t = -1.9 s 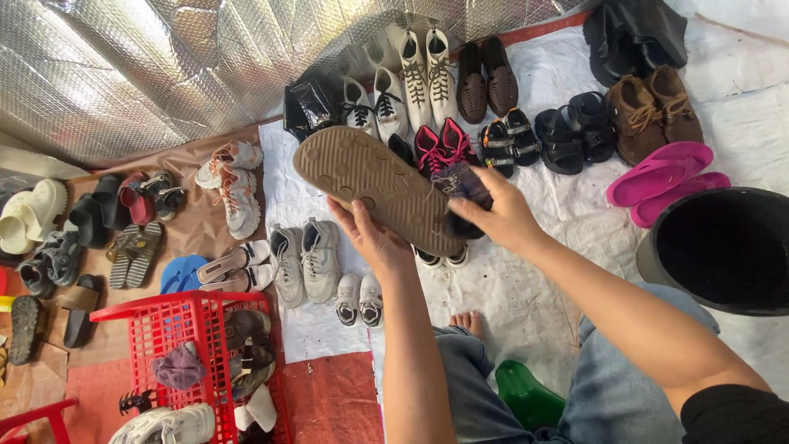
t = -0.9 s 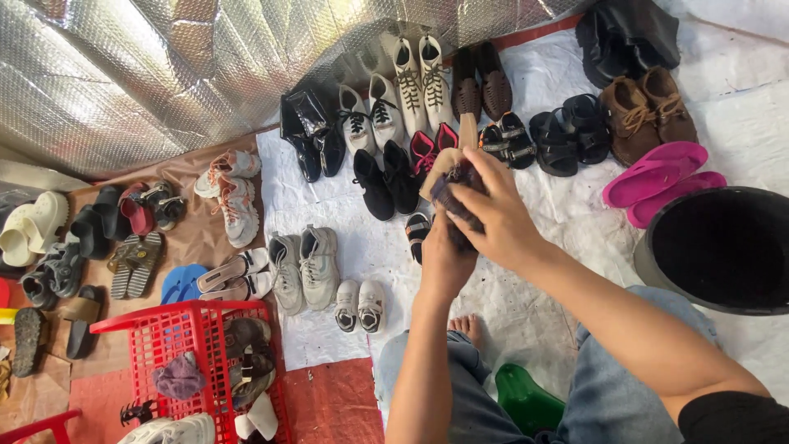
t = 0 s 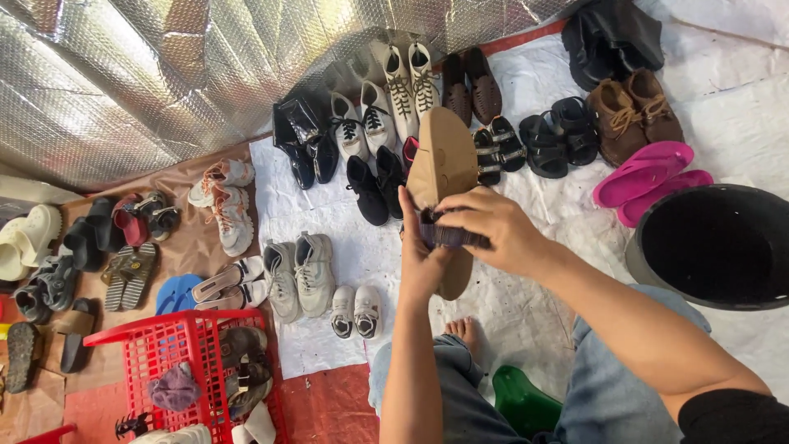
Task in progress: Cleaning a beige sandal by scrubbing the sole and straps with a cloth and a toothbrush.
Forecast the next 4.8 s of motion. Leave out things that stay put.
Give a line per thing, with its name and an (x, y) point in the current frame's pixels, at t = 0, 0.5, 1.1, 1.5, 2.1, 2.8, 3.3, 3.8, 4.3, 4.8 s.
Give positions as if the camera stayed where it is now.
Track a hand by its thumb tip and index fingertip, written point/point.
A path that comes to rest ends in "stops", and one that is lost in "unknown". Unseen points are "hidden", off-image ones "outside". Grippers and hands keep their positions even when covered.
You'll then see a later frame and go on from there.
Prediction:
beige slide sandal: (445, 185) (459, 192) (431, 192) (387, 198) (373, 196) (418, 186) (388, 202) (390, 184) (399, 192) (380, 204)
dark purple cleaning cloth: (451, 232) (512, 146) (484, 185) (464, 214) (477, 218) (535, 159) (485, 197) (411, 197) (459, 250) (500, 211)
left hand: (453, 243)/(399, 194) (464, 250)/(425, 197) (447, 241)/(380, 198) (402, 223)/(342, 217) (386, 224)/(342, 227) (407, 225)/(418, 184) (376, 216)/(384, 201) (399, 208)/(413, 194) (383, 207)/(398, 197) (341, 221)/(358, 200)
right hand: (455, 229)/(443, 214) (489, 151)/(502, 134) (470, 179)/(476, 185) (456, 214)/(462, 217) (465, 224)/(465, 211) (522, 172)/(528, 154) (473, 200)/(477, 183) (419, 209)/(415, 188) (450, 251)/(457, 252) (505, 218)/(498, 203)

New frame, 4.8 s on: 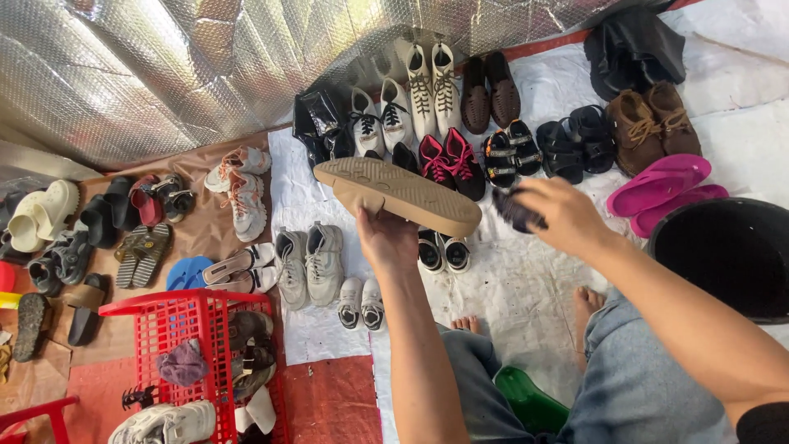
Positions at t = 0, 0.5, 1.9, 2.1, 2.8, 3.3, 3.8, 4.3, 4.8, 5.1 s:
beige slide sandal: (397, 196) (424, 194) (447, 167) (472, 159) (464, 180) (493, 188) (449, 176) (480, 181) (513, 173) (552, 176)
dark purple cleaning cloth: (518, 210) (499, 216) (457, 217) (480, 190) (525, 164) (552, 144) (487, 232) (527, 194) (566, 170) (626, 146)
left hand: (357, 210)/(375, 190) (391, 197)/(417, 181) (476, 233)/(467, 225) (482, 233)/(471, 223) (489, 231)/(477, 210) (510, 246)/(504, 217) (485, 225)/(468, 193) (498, 217)/(500, 194) (519, 230)/(532, 214) (476, 225)/(460, 188)
right hand: (522, 217)/(516, 201) (481, 235)/(488, 206) (465, 224)/(451, 212) (485, 191)/(484, 180) (520, 180)/(528, 158) (537, 161)/(547, 135) (491, 235)/(479, 218) (507, 179)/(510, 179) (566, 146)/(559, 153) (625, 118)/(611, 125)

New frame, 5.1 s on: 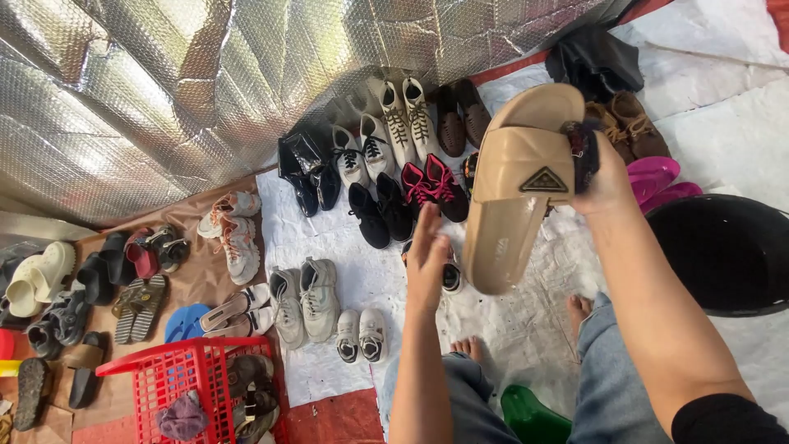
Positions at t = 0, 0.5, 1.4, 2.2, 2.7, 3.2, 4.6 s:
beige slide sandal: (520, 185) (449, 190) (456, 183) (366, 195) (418, 180) (464, 177) (473, 204)
dark purple cleaning cloth: (583, 150) (536, 164) (478, 217) (490, 242) (530, 192) (506, 200) (540, 200)
left hand: (451, 239)/(434, 204) (414, 227)/(458, 216) (441, 235)/(463, 221) (347, 240)/(384, 199) (429, 232)/(412, 199) (492, 252)/(451, 203) (475, 251)/(440, 216)
right hand: (578, 125)/(567, 133) (546, 143)/(540, 147) (463, 228)/(459, 202) (491, 244)/(482, 234) (520, 189)/(527, 177) (494, 197)/(495, 191) (519, 218)/(520, 172)

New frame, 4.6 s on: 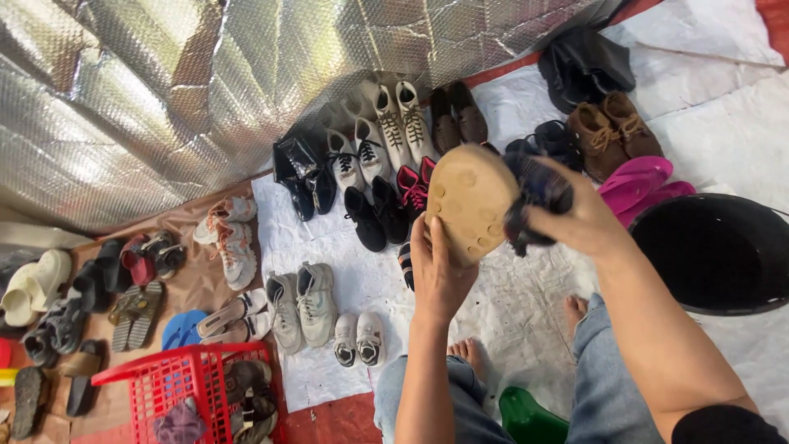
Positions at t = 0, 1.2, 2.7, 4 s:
beige slide sandal: (470, 203) (486, 231) (435, 234) (384, 237)
dark purple cleaning cloth: (536, 200) (513, 192) (450, 273) (485, 285)
left hand: (472, 251)/(437, 216) (505, 281)/(467, 207) (380, 232)/(425, 213) (321, 250)/(342, 212)
right hand: (516, 218)/(516, 172) (501, 193)/(490, 167) (445, 273)/(429, 259) (470, 268)/(464, 269)

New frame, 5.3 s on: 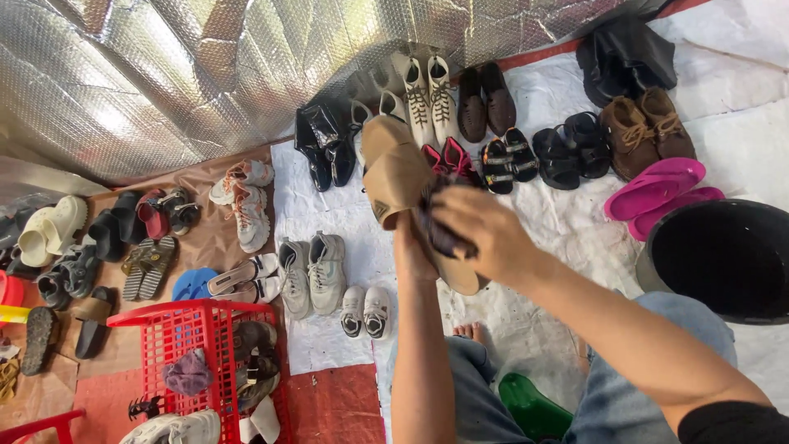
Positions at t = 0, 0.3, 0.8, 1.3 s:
beige slide sandal: (409, 195) (388, 207) (423, 190) (490, 220)
dark purple cleaning cloth: (444, 224) (464, 256) (520, 205) (527, 192)
left hand: (404, 206)/(416, 199) (370, 208)/(385, 207) (415, 204)/(380, 185) (473, 242)/(466, 208)
right hand: (436, 234)/(431, 205) (452, 273)/(446, 255) (514, 212)/(514, 191) (521, 197)/(511, 157)

